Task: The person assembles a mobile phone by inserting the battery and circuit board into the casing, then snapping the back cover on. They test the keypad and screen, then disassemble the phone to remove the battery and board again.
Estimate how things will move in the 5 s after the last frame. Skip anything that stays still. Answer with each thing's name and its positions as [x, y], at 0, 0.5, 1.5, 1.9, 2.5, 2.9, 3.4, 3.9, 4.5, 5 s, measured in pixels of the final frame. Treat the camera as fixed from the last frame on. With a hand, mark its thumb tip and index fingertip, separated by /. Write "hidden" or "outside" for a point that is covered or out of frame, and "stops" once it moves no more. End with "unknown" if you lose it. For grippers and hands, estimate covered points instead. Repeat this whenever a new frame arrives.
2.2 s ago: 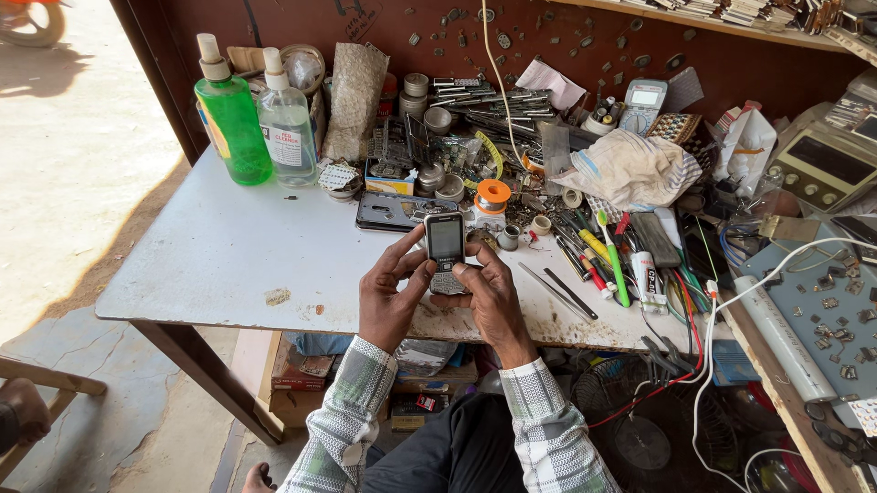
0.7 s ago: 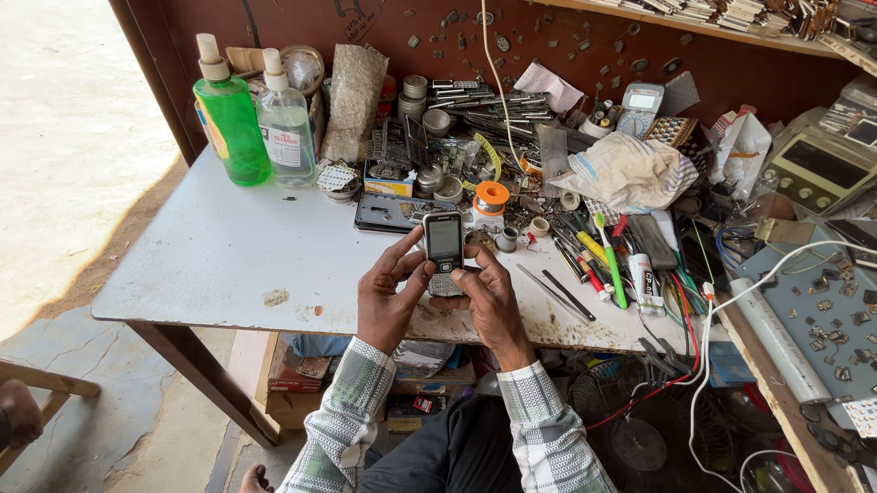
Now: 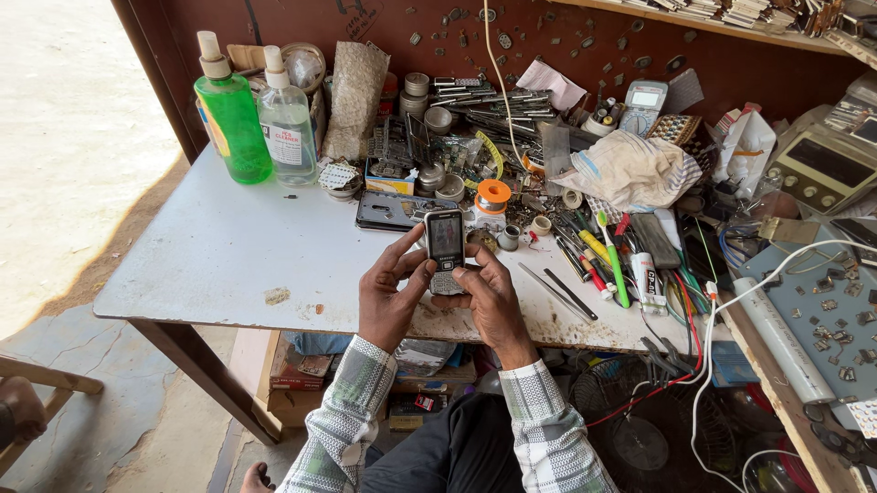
maroon and silver keypad phone: [445, 251] [451, 253] [466, 242] [465, 244] [456, 245] stops
left hand: [432, 266]/[418, 227] [439, 269]/[427, 228] [455, 256]/[443, 209] [455, 261]/[440, 210] [447, 263]/[429, 209] stops
right hand: [457, 269]/[446, 252] [455, 271]/[451, 255] [476, 261]/[465, 239] [472, 266]/[464, 245] [461, 266]/[454, 244] [464, 264]/[455, 246] stops

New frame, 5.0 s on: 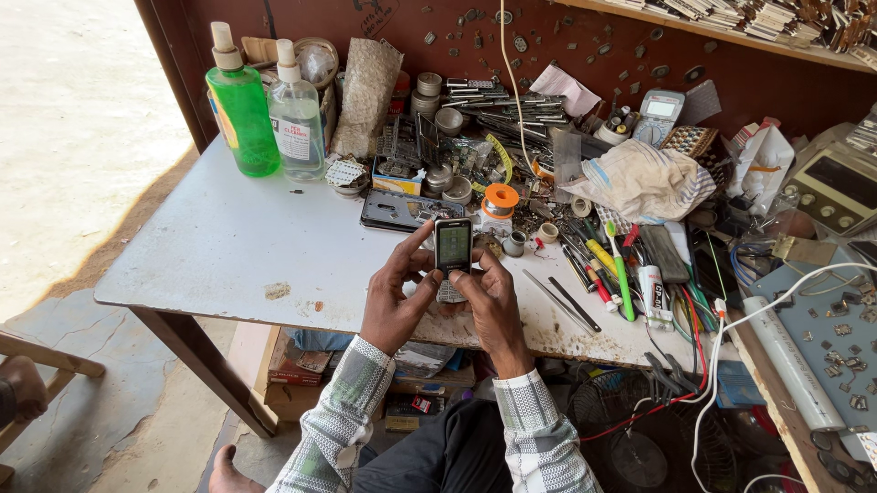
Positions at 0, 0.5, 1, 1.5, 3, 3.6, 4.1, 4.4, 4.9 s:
maroon and silver keypad phone: [452, 259] [448, 257] [445, 258] [441, 257] [432, 262] stops
left hand: [438, 275]/[427, 221] [432, 272]/[419, 219] [427, 273]/[417, 218] [424, 277]/[411, 212] [413, 283]/[402, 210] [411, 282]/[399, 208] stops
right hand: [454, 275]/[451, 262] [459, 277]/[447, 256] [455, 277]/[444, 257] [451, 276]/[441, 258] [443, 280]/[432, 262] stops

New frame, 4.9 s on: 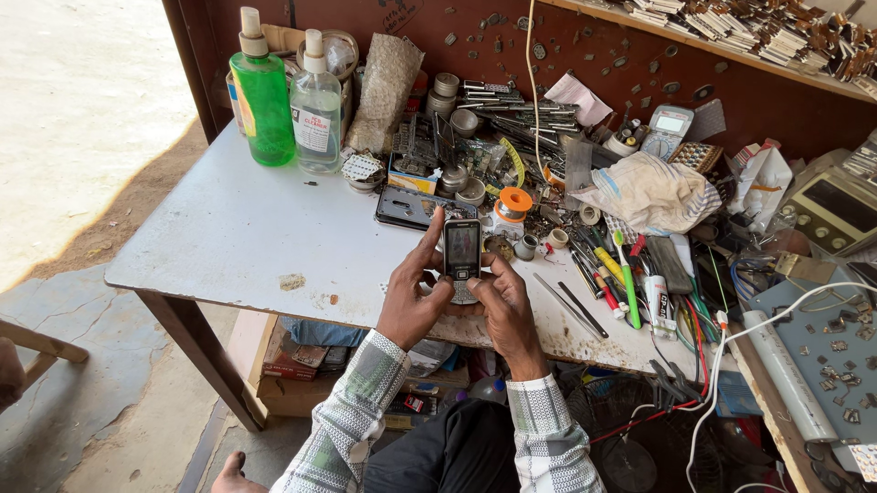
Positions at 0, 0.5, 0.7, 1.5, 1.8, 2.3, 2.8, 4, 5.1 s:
left hand: [442, 287]/[434, 205] [439, 286]/[433, 207] [441, 287]/[434, 208] [438, 286]/[432, 206] [437, 286]/[436, 209] [439, 285]/[434, 209] [442, 283]/[438, 209] [460, 269]/[440, 212] [459, 270]/[440, 217]

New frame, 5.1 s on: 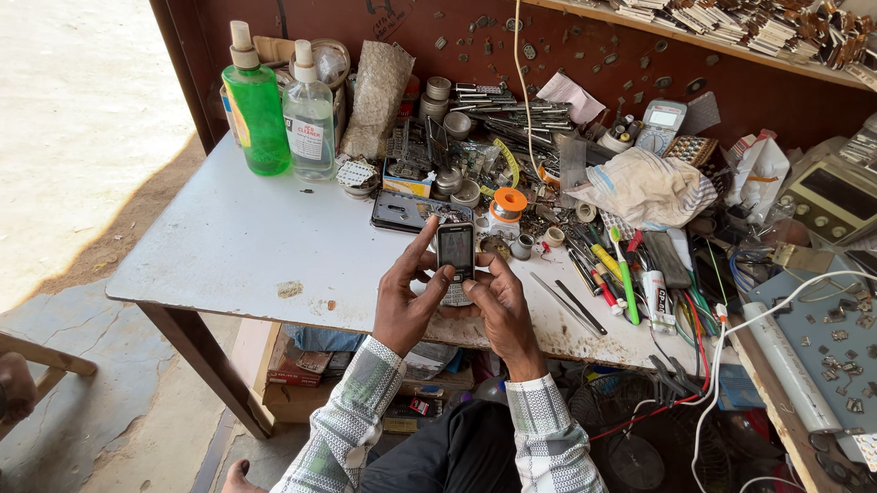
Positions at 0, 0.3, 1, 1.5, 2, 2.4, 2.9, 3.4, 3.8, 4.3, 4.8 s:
maroon and silver keypad phone: [455, 263] [460, 259] [416, 260] [438, 268] [439, 270] [431, 278] [427, 275] [436, 268] [438, 272] [436, 267] [426, 268]
black phone battery with white label: hidden hidden hidden [438, 281] [441, 279] [432, 287] [428, 285] [437, 274] [459, 267] [515, 252] [501, 266]
left hand: [453, 271]/[432, 218] [453, 274]/[438, 231] [395, 244]/[422, 223] [412, 244]/[455, 246] [411, 247]/[450, 241] [399, 246]/[442, 247] [412, 248]/[449, 260] [428, 243]/[436, 219] [426, 244]/[445, 227] [408, 241]/[442, 226] [395, 242]/[436, 234]
right hand: [468, 281]/[460, 258] [462, 277]/[461, 257] [474, 277]/[481, 251] [441, 318]/[462, 261] [451, 300]/[459, 281] [449, 305]/[455, 285] [435, 311]/[447, 291] [443, 298]/[455, 287] [461, 296]/[462, 279] [511, 259]/[519, 239] [497, 277]/[497, 268]

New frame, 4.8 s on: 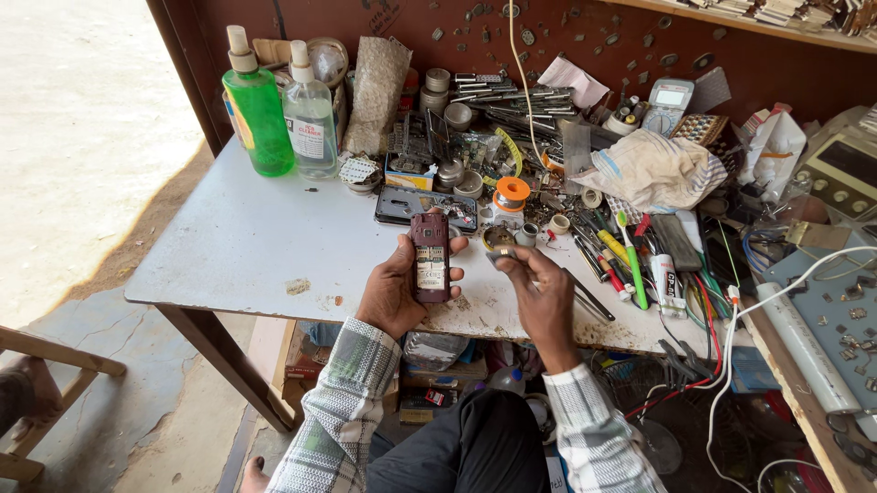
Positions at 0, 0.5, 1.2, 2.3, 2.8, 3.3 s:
maroon and silver keypad phone: [430, 257] [421, 257] [441, 263] [449, 266] [468, 269] [466, 276]
black phone battery with white label: [504, 252] [517, 272] [535, 292] hidden hidden hidden
left hand: [399, 232]/[439, 223] [386, 232]/[420, 209] [413, 244]/[433, 212] [425, 244]/[441, 234] [461, 273]/[451, 254] [456, 283]/[444, 234]
right hand: [501, 263]/[501, 254] [517, 281]/[522, 266] [516, 289]/[531, 264] [478, 277]/[469, 262] [484, 283]/[487, 260] [476, 294]/[488, 265]

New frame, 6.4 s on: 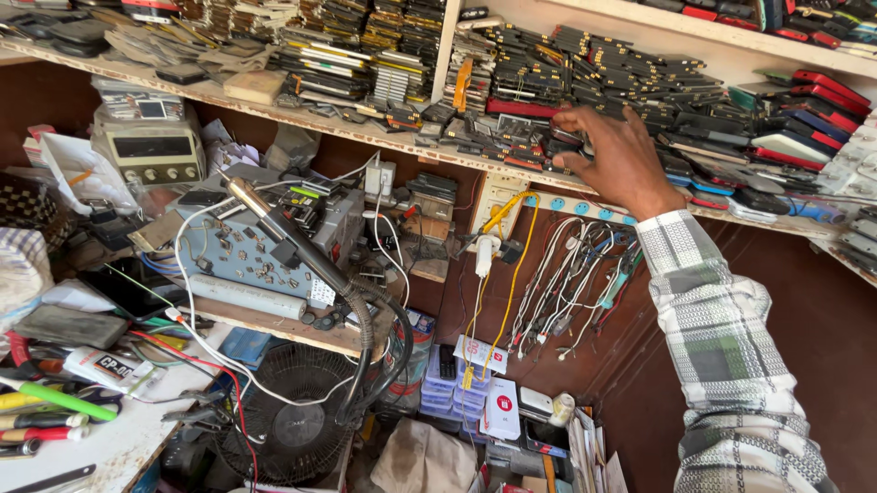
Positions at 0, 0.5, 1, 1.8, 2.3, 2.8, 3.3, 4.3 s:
right hand: [552, 165]/[562, 119] [556, 175]/[557, 125] [488, 207]/[492, 170] outside outside unknown

